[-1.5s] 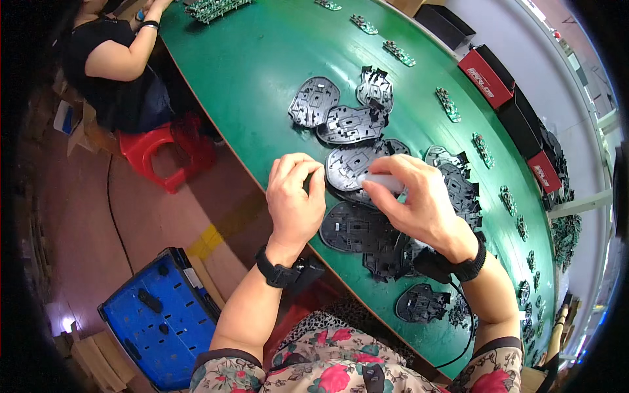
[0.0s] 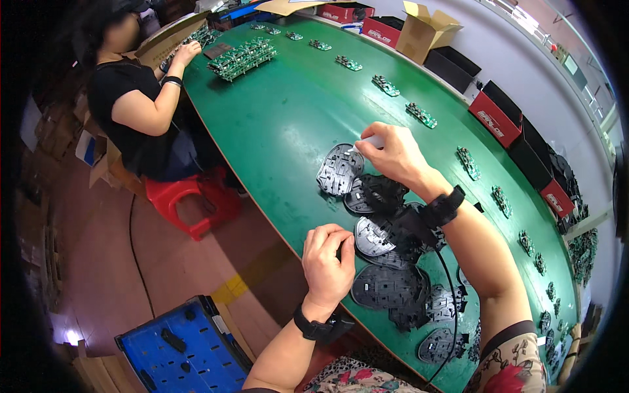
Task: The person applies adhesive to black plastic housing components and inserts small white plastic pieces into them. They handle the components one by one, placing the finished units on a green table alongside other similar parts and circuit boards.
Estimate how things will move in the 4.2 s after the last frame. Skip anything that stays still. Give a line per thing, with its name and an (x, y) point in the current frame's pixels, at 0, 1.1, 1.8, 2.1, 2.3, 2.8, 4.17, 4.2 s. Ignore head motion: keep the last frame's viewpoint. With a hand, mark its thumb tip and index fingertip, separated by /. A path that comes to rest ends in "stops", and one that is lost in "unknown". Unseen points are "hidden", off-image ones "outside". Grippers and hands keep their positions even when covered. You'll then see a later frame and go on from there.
small white glue bottle: (371, 143) (409, 136) (406, 146) (401, 145) (408, 144) (425, 160) (368, 214) (367, 214)
black plastic mouse housing: (378, 239) (378, 239) (378, 239) (378, 239) (378, 239) (378, 239) (364, 193) (364, 192)
left hand: (350, 239)/(349, 237) (340, 234)/(339, 232) (355, 241)/(338, 221) (352, 245)/(340, 224) (345, 239)/(336, 226) (337, 233)/(332, 225) (336, 213)/(326, 210) (336, 213)/(326, 210)
right hand: (361, 146)/(366, 141) (398, 134)/(402, 135) (398, 150)/(399, 147) (396, 149)/(394, 146) (402, 147)/(399, 144) (417, 159)/(419, 159) (359, 219)/(365, 207) (359, 219)/(366, 208)

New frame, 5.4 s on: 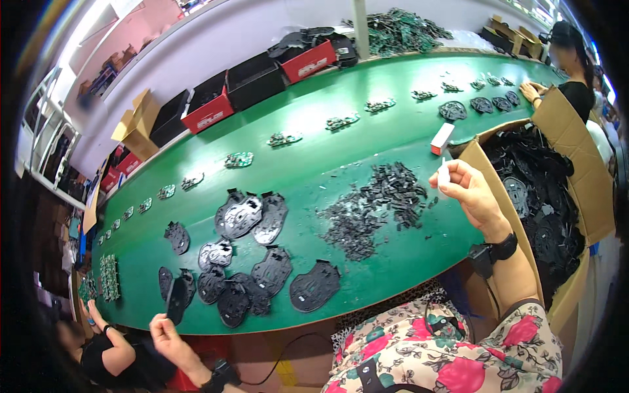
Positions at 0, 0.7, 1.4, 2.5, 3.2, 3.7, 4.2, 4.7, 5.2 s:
small white glue bottle: (443, 175) (438, 160) (433, 158) stops
black plastic mouse housing: (177, 300) (290, 144) (318, 156) (317, 157) (337, 143) stops
left hand: (164, 318)/(168, 321) (293, 156)/(284, 158) (303, 166)/(305, 153) (312, 177)/(305, 165) (319, 127)/(321, 130) (329, 142)/(325, 143) (328, 149)/(325, 148) (327, 151)/(324, 149) (331, 146)/(327, 148)
right hand: (441, 187)/(438, 171) (433, 171)/(435, 160) (437, 179)/(439, 154) (354, 188)/(348, 183) (324, 125)/(318, 122) (356, 153)/(356, 152) (370, 167)/(372, 167) (376, 167)/(379, 166) (380, 170)/(383, 168)

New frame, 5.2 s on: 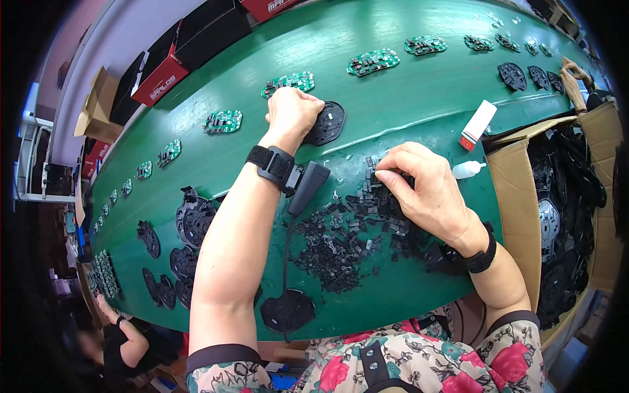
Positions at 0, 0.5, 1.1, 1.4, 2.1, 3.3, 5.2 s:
black plastic mouse housing: hidden hidden hidden hidden (238, 223) (241, 227) (249, 158)
left hand: (318, 106)/(313, 108) (318, 105)/(312, 105) (322, 100)/(315, 97) (299, 95)/(291, 99) (223, 213)/(209, 190) (232, 194)/(230, 189) (248, 170)/(246, 150)

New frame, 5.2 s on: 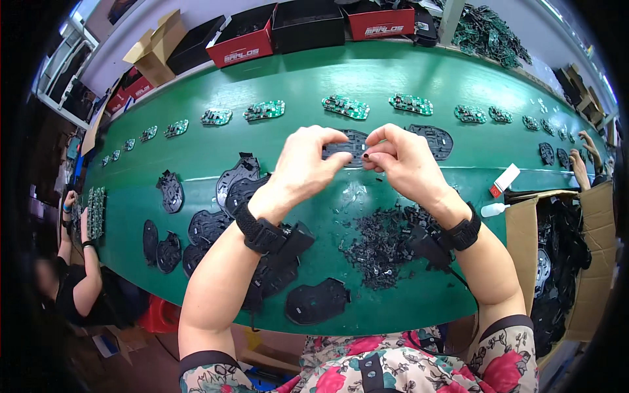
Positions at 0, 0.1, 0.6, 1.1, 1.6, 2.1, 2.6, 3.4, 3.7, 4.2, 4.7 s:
black plastic mouse housing: (247, 196) (247, 196) (247, 196) (247, 196) (247, 196) (247, 196) (247, 196) (247, 196) (247, 196) (243, 200) (284, 146)
left hand: (341, 158)/(342, 140) (357, 152)/(357, 144) (355, 133)/(354, 129) (354, 137)/(353, 132) (356, 138)/(356, 134) (358, 135)/(348, 128) (359, 128)/(349, 122) (240, 165)/(241, 155) (236, 167)/(240, 153) (253, 188)/(256, 173) (272, 129)/(255, 126)
right hand: (372, 154)/(368, 147) (370, 146)/(367, 139) (379, 131)/(378, 125) (376, 143)/(379, 138) (376, 142)/(380, 138) (374, 139)/(379, 136) (381, 132)/(387, 129) (404, 203)/(412, 197) (415, 195)/(421, 191) (375, 131)/(370, 130) (370, 135)/(374, 133)

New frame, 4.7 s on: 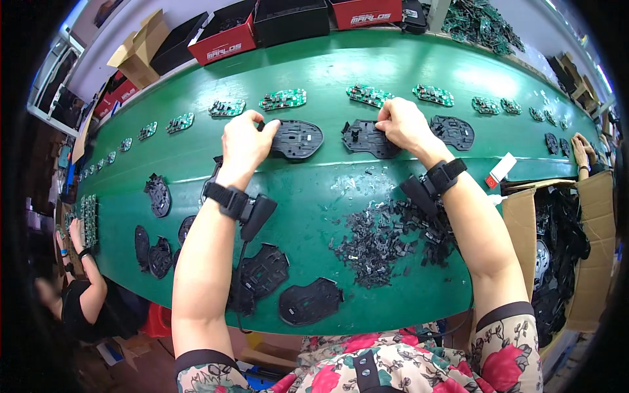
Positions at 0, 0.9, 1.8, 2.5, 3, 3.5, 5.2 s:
black plastic mouse housing: (292, 140) (352, 131) stops
left hand: (277, 122)/(257, 119) (303, 152)/(291, 142) (339, 188)/(335, 169) (342, 145)/(339, 141) (340, 119)/(332, 117) (338, 119)/(331, 115) (350, 107)/(340, 103)
right hand: (378, 126)/(382, 123) (392, 184)/(387, 178) (384, 183)/(383, 168) (361, 147)/(359, 143) (365, 125)/(368, 124) (366, 123)/(369, 122) (371, 104)/(373, 100)

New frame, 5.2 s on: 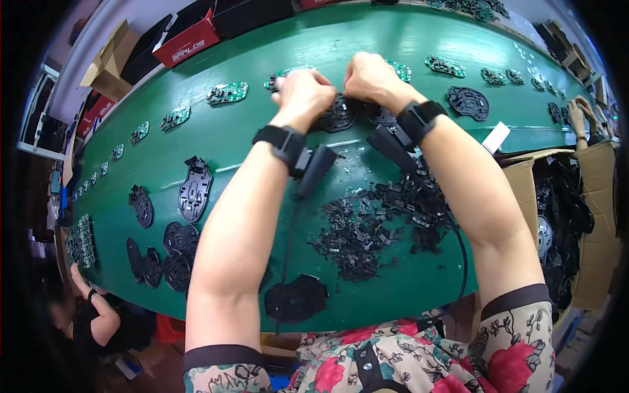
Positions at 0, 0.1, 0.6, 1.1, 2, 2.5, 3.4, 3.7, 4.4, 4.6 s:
black plastic mouse housing: (195, 190) (195, 190) (197, 193) (221, 159) (269, 125) (266, 133) stops
left hand: (328, 90)/(317, 86) (308, 80)/(299, 75) (209, 175)/(205, 150) (204, 136)/(193, 140) (262, 126)/(238, 114) (309, 205)/(307, 190) (296, 174)/(293, 172) (293, 176)/(290, 166) (293, 105)/(290, 103) (299, 109)/(295, 105)
right hand: (350, 83)/(352, 80) (370, 81)/(369, 79) (402, 164)/(403, 162) (407, 160)/(404, 159) (349, 95)/(355, 89) (352, 87)/(353, 86) (304, 189)/(303, 186) (302, 181)/(301, 179) (314, 89)/(312, 89) (318, 94)/(316, 94)

